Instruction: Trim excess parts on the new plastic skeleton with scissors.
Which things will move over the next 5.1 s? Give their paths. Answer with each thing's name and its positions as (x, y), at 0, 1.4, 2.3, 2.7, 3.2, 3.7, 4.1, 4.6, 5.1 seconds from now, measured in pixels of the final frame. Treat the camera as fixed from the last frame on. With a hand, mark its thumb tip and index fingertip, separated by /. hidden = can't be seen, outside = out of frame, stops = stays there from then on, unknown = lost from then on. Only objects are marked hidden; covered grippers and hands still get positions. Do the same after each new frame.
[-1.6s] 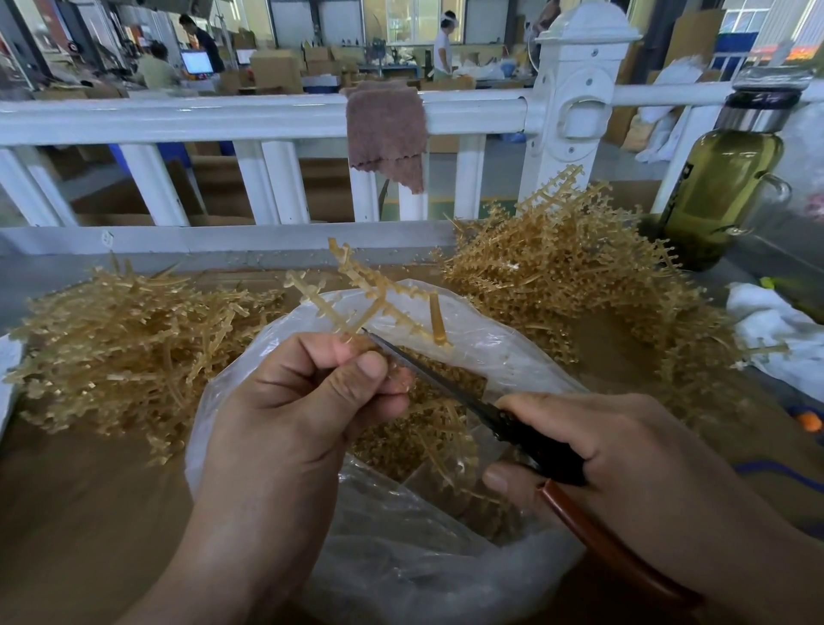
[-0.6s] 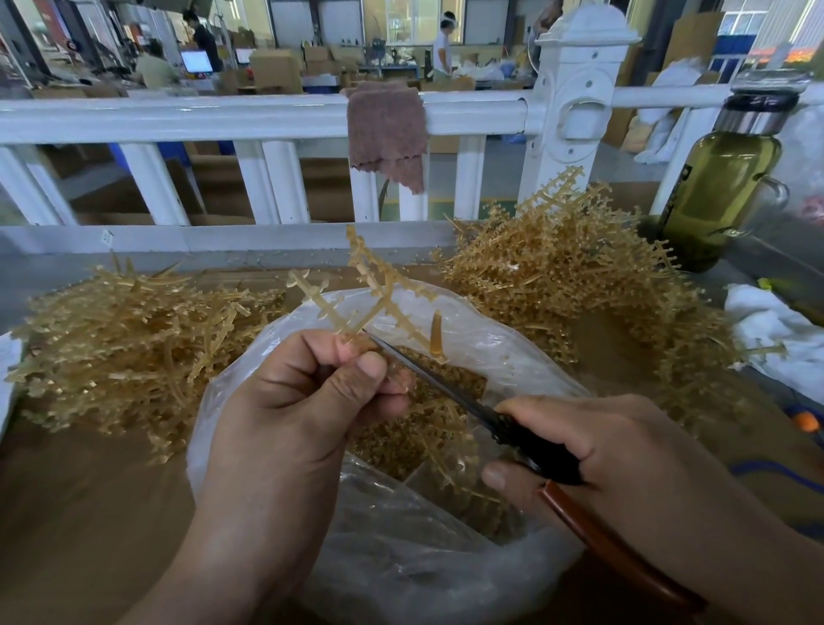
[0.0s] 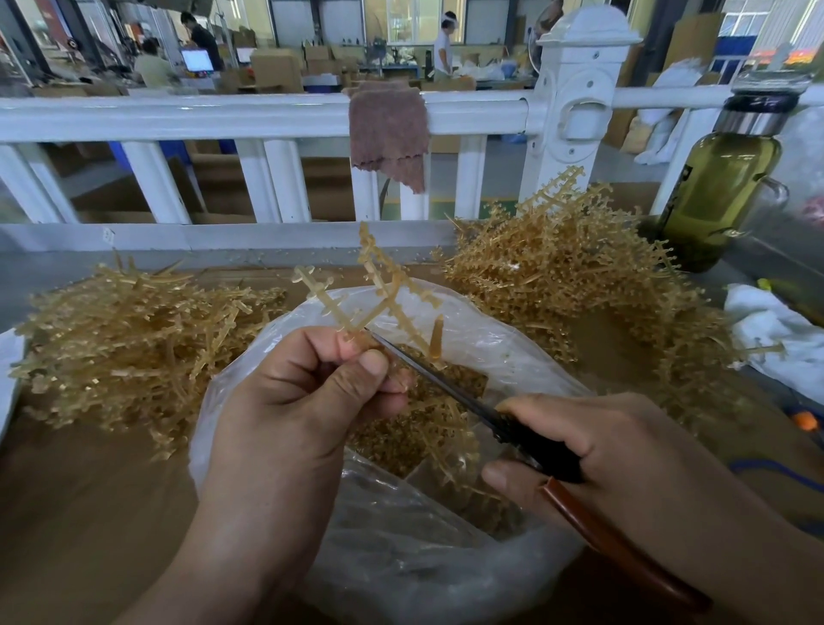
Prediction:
amber plastic skeleton: (380, 307) (382, 337) (402, 334) (395, 335) (388, 312) (388, 315) (401, 324) stops
left hand: (393, 364)/(369, 366) (367, 359)/(364, 359) (369, 349)/(369, 347) (367, 350)/(349, 359) (355, 360)/(347, 357) (366, 358)/(353, 363) (399, 376)/(369, 359) (380, 360)/(369, 354) (375, 362)/(367, 359)
right hand: (491, 475)/(515, 461) (485, 477)/(507, 461) (488, 481)/(488, 438) (499, 481)/(511, 449) (490, 489)/(497, 451) (502, 481)/(499, 444) (496, 480)/(498, 448) (501, 467)/(524, 463) (508, 466)/(531, 475)

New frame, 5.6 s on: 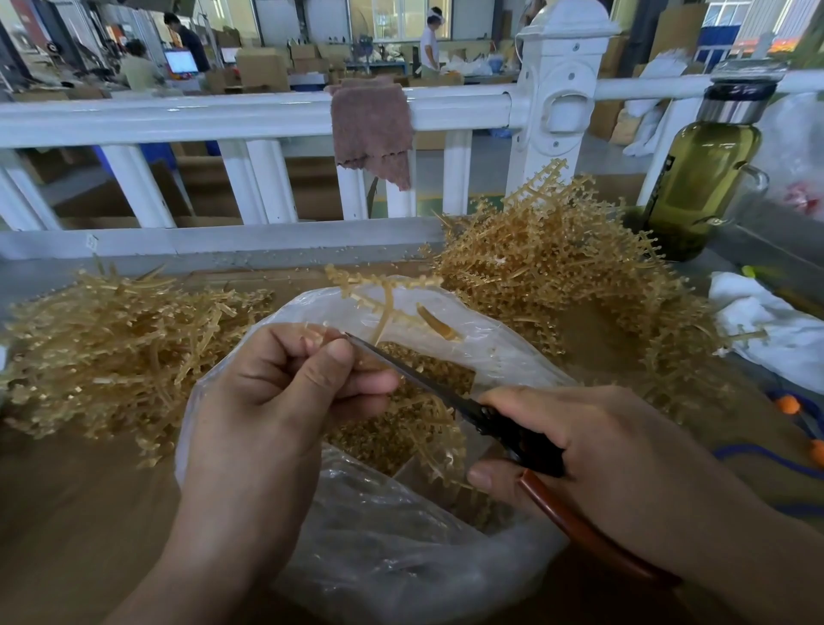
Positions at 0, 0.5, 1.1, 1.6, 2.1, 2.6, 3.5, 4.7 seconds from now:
red-handled scissors: (505, 429) (515, 427) (522, 428) (523, 427) (518, 433) (507, 431) stops
amber plastic skeleton: (382, 318) (402, 326) (403, 331) (401, 331) (405, 343) (405, 348) (400, 362) (409, 355)
left hand: (340, 345)/(338, 355) (357, 360)/(357, 363) (355, 357)/(355, 363) (351, 354)/(354, 369) (356, 359)/(363, 373) (349, 339)/(351, 364) (342, 363)/(350, 366) (351, 348)/(359, 358)
right hand: (471, 473)/(491, 447) (483, 470)/(483, 429) (491, 459)/(524, 460) (487, 463)/(529, 462) (489, 459)/(522, 466) (476, 475)/(495, 447) (466, 474)/(474, 437) (474, 456)/(514, 458)

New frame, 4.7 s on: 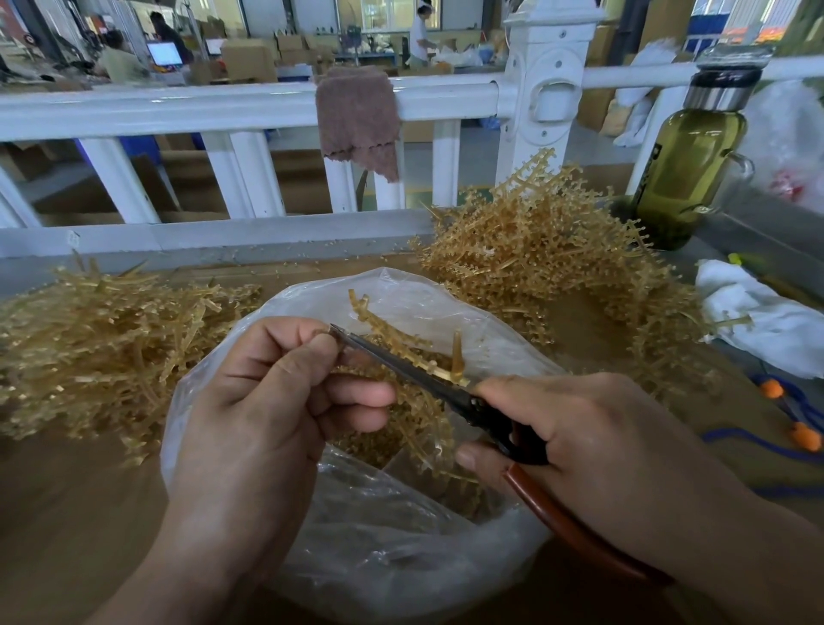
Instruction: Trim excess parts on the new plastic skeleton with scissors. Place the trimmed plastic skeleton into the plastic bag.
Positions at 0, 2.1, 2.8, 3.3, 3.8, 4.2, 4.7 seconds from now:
red-handled scissors: (494, 423) (543, 358) (562, 343) (575, 334) (501, 388) (498, 381) (502, 358)
amber plastic skeleton: (393, 345) (434, 453) hidden hidden hidden hidden hidden
amber plastic skeleton: hidden (419, 431) (419, 431) (419, 431) (419, 431) (415, 418) (393, 334)
left hand: (334, 339)/(341, 349) (441, 433)/(441, 419) unknown
right hand: (459, 445)/(499, 446) (519, 351)/(493, 300) unknown

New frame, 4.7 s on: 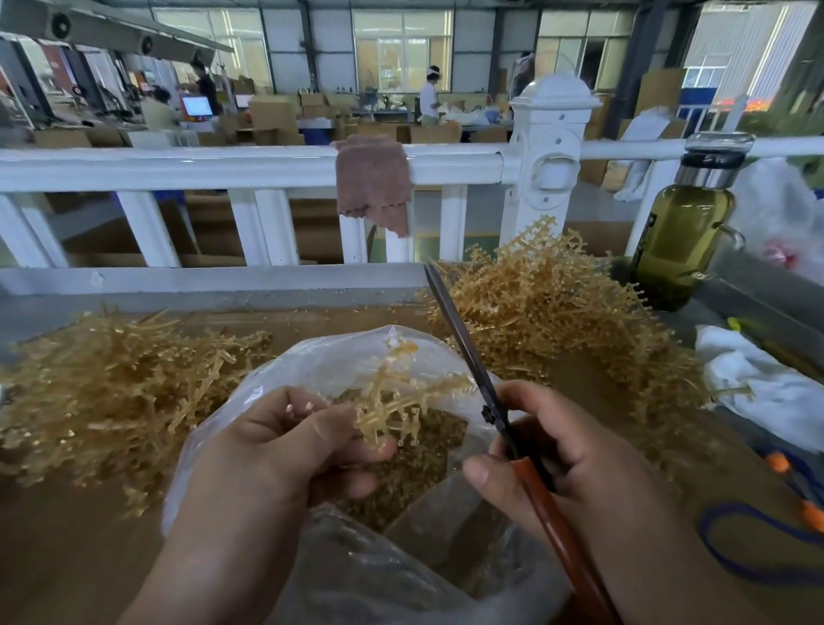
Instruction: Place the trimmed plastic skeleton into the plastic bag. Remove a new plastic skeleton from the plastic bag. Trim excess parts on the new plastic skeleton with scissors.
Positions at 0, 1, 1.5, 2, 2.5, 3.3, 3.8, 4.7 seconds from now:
red-handled scissors: (505, 436) (531, 416) (526, 426) (478, 476) (493, 458) (515, 433) (518, 451) (510, 476)
amber plastic skeleton: (399, 397) (442, 482) (410, 463) (401, 461) (392, 482) (401, 474) (336, 402) (312, 411)
left hand: (375, 440)/(330, 435) (446, 582)/(445, 509) (417, 507)/(420, 469) (481, 524)/(427, 434) (433, 486)/(424, 462) (480, 513)/(446, 507) (383, 417)/(363, 437) (351, 406)/(345, 397)
right hand: (472, 489)/(477, 382) (464, 468)/(486, 388) (479, 469)/(476, 397) (423, 536)/(433, 451) (441, 513)/(446, 424) (456, 480)/(465, 398) (486, 498)/(466, 405) (477, 550)/(461, 435)

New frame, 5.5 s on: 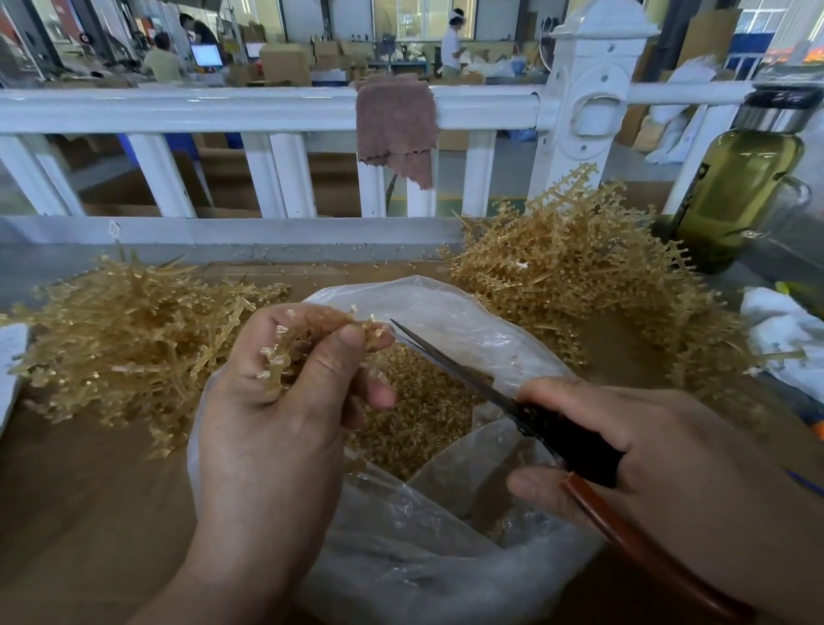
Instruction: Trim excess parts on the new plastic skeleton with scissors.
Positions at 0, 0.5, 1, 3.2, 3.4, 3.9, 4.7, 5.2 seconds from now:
amber plastic skeleton: (324, 345) (332, 347) (335, 345) (334, 348) (334, 349) (331, 351) (336, 351) (339, 355)
left hand: (355, 322)/(365, 344) (361, 327)/(369, 349) (360, 333)/(364, 332) (365, 335)/(365, 356) (364, 339)/(366, 354) (367, 344)/(374, 340) (377, 350)/(382, 361) (384, 355)/(388, 366)

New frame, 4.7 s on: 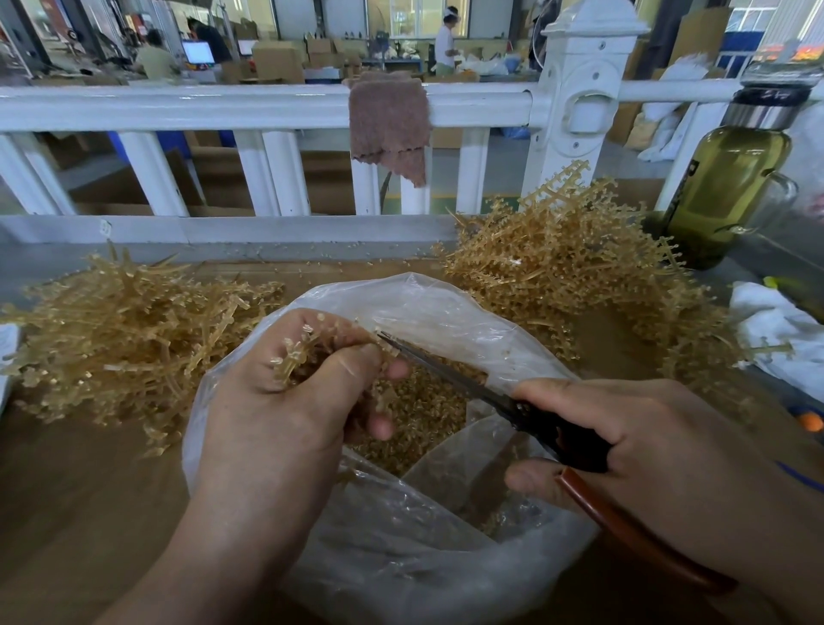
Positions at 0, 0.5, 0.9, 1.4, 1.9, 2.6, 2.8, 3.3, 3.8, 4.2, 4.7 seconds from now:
left hand: (370, 347)/(374, 358) (376, 352)/(381, 363) (376, 350)/(383, 356) (370, 342)/(379, 351) (366, 343)/(371, 347) (375, 345)/(379, 342) (371, 346)/(376, 346) (374, 343)/(373, 343) (384, 353)/(391, 349) (390, 352)/(388, 345) (384, 355)/(390, 348)
right hand: (507, 479)/(509, 401) (511, 478)/(513, 414) (517, 475)/(525, 437) (509, 479)/(512, 434) (505, 480)/(509, 405) (504, 477)/(509, 410) (504, 478)/(510, 414) (504, 487)/(501, 415) (507, 474)/(517, 414) (512, 465)/(513, 413) (512, 470)/(514, 430)

